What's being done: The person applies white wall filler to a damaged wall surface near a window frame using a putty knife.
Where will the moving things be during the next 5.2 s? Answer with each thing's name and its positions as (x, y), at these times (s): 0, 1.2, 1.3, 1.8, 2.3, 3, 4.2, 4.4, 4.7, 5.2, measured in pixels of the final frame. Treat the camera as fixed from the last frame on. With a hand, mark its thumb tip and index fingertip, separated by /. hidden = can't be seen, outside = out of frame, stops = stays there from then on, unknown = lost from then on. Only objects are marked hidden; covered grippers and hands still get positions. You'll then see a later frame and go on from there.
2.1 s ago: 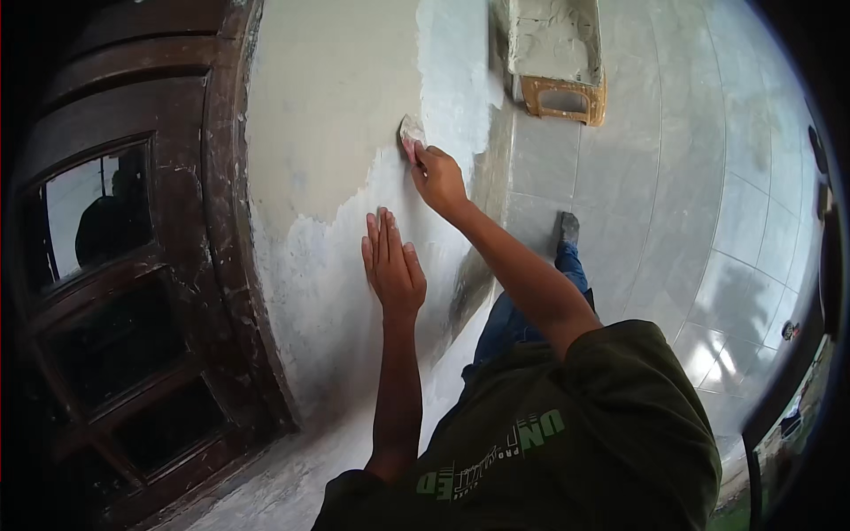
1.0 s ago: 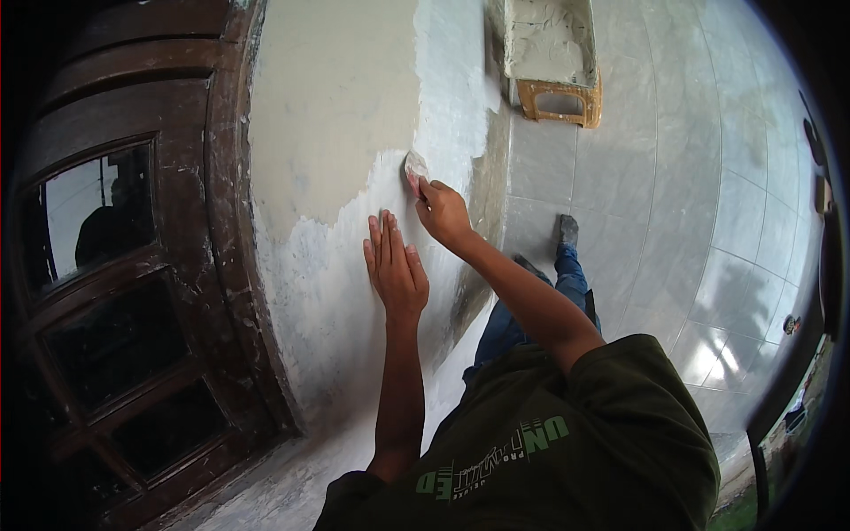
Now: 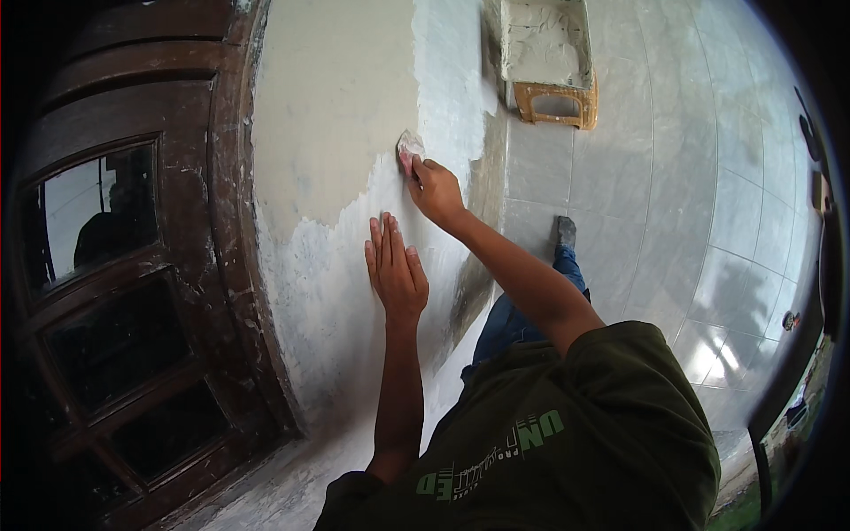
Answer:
red putty knife coated in filler: (409, 153) (416, 229) (439, 239) (500, 241) (562, 240) (668, 144) (568, 35) (558, 45) (538, 51) (533, 59)
left hand: (408, 249)/(392, 220) (407, 260)/(388, 232) (407, 258)/(387, 233) (422, 315)/(401, 282) (448, 321)/(423, 280) unknown
right hand: (413, 180)/(412, 160) (431, 246)/(423, 236) (449, 248)/(447, 242) (511, 250)/(498, 242) (571, 257)/(557, 246) (679, 166)/(662, 151) (575, 33)/(570, 38) (561, 44)/(561, 49) (538, 52)/(547, 57) (533, 58)/(539, 58)

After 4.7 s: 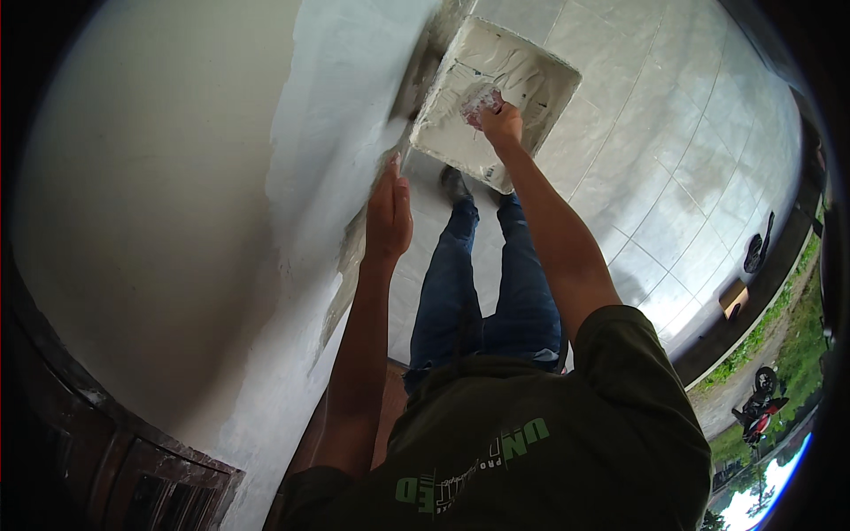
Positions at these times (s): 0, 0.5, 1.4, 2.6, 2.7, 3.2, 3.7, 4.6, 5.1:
red putty knife coated in filler: (482, 104) (473, 103) (445, 145) (415, 408) (403, 415) (337, 437) (331, 406) (289, 337) (268, 338)
left hand: (402, 180)/(398, 156) (401, 189)/(397, 169) (368, 234)/(366, 201) (327, 454)/(306, 437) (320, 460)/(299, 445) unknown
right hand: (480, 109)/(490, 113) (472, 105)/(482, 100) (448, 150)/(444, 138) (424, 414)/(412, 401) (415, 420)/(405, 410) (348, 441)/(339, 433) (338, 408)/(331, 404) (300, 346)/(293, 337) (281, 348)/(272, 342)

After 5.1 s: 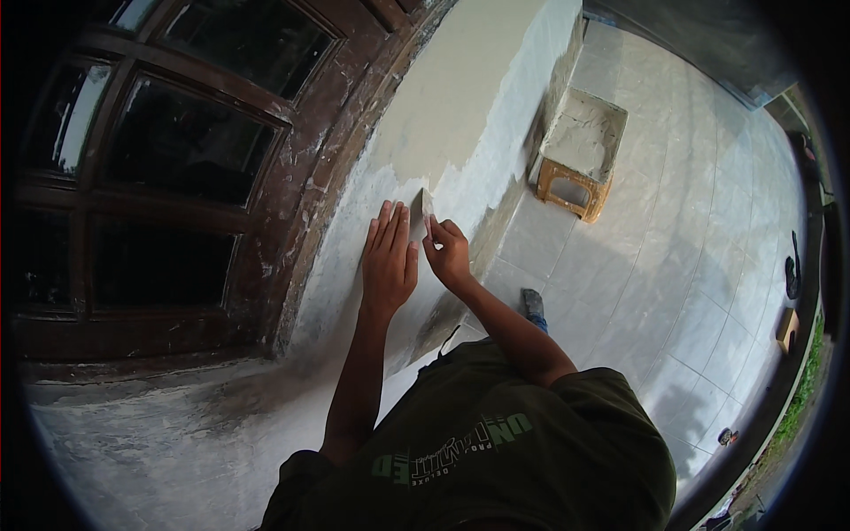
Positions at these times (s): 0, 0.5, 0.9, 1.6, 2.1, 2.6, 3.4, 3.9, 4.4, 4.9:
red putty knife coated in filler: (426, 212) (424, 217) (429, 190) (455, 194) (451, 197) (441, 222) (433, 218) (427, 224) (436, 228) (434, 222)
right hand: (428, 237)/(429, 217) (425, 239)/(426, 219) (427, 215)/(429, 194) (453, 213)/(455, 195) (449, 216)/(451, 198) (444, 235)/(436, 227) (439, 239)/(435, 226) (435, 247)/(431, 233) (443, 240)/(438, 226) (445, 234)/(441, 218)

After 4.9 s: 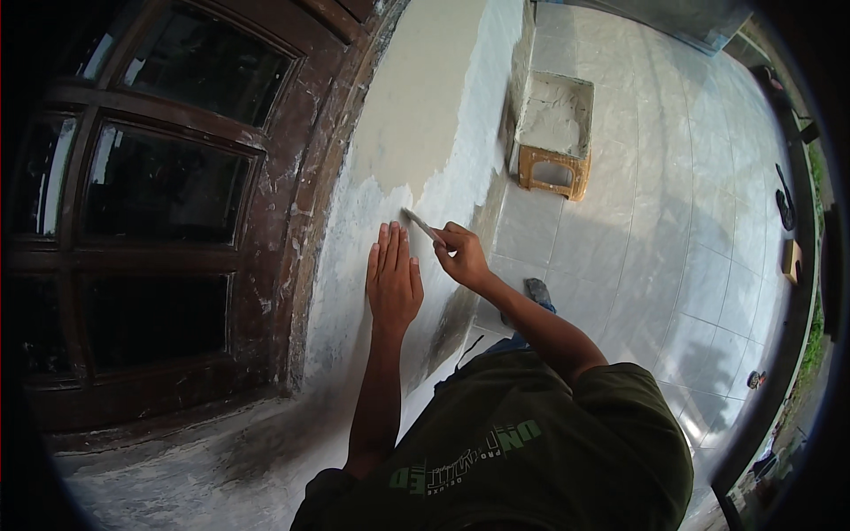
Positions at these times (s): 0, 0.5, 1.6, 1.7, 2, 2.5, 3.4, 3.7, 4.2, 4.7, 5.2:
red putty knife coated in filler: (425, 228) (426, 227) (443, 188) (445, 176) (424, 232) (424, 242) (423, 225) (450, 164) (445, 174) (436, 188) (432, 189)
right hand: (439, 238)/(431, 223) (440, 236)/(431, 223) (443, 213)/(440, 194) (447, 198)/(445, 178) (436, 253)/(427, 236) (432, 264)/(426, 246) (427, 248)/(424, 230) (452, 188)/(452, 173) (450, 199)/(447, 188) (438, 210)/(440, 192) (433, 211)/(434, 193)

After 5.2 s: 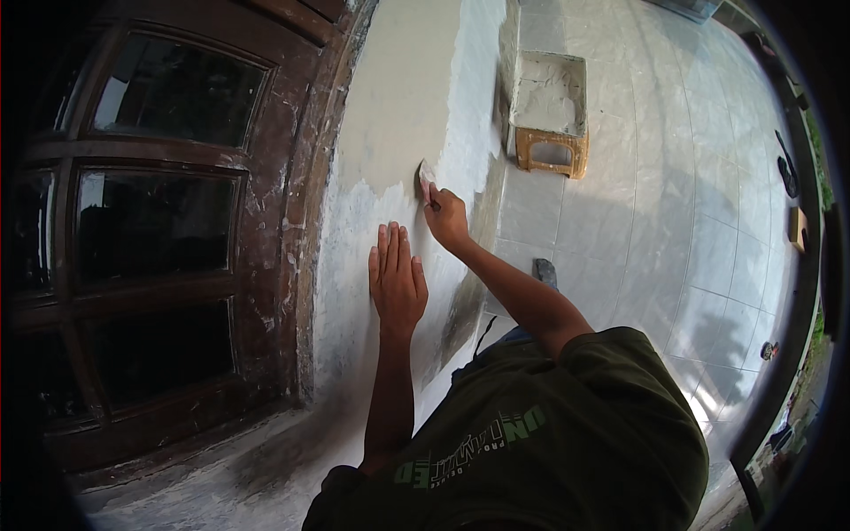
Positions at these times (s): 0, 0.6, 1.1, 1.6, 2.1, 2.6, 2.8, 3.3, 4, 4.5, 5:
red putty knife coated in filler: (426, 183) (417, 232) (424, 216) (415, 219) (411, 224) (418, 235) (446, 180) (447, 172) (520, 164) (556, 122) (546, 99)
right hand: (429, 206)/(428, 188) (422, 257)/(420, 238) (425, 241)/(426, 222) (415, 247)/(415, 223) (414, 251)/(411, 232) (421, 261)/(419, 239) (447, 198)/(446, 182) (448, 188)/(447, 174) (528, 175)/(519, 172) (560, 122)/(554, 124) (549, 100)/(554, 106)

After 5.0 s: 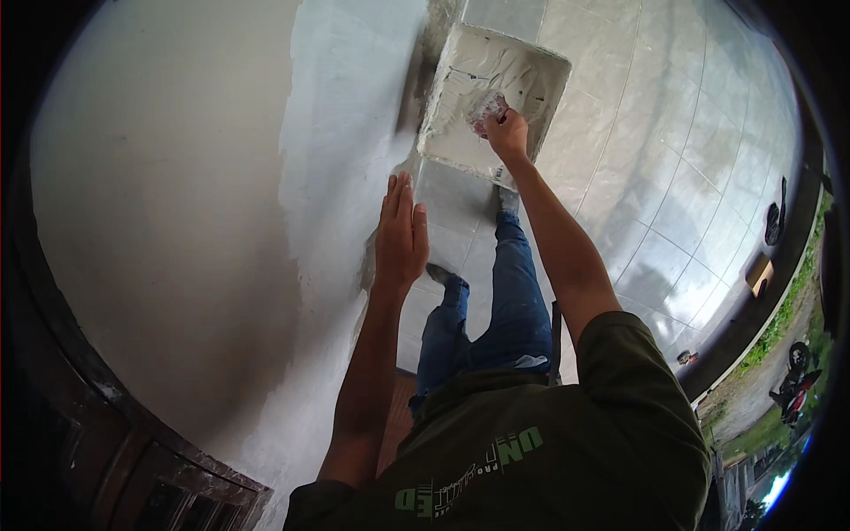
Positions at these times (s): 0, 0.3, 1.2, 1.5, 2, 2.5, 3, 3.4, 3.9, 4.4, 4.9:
red putty knife coated in filler: (487, 113) (479, 108) (462, 115) (440, 137) (397, 287) (371, 367) (325, 297) (327, 317) (327, 318) (323, 323) (325, 312)
right hand: (490, 117)/(498, 122) (479, 112)/(487, 101) (459, 112)/(459, 107) (449, 140)/(442, 136) (409, 296)/(396, 279) (381, 377)/(375, 363) (336, 311)/(328, 301) (333, 329)/(327, 318) (334, 331)/(326, 321) (331, 335)/(324, 323) (330, 326)/(325, 311)

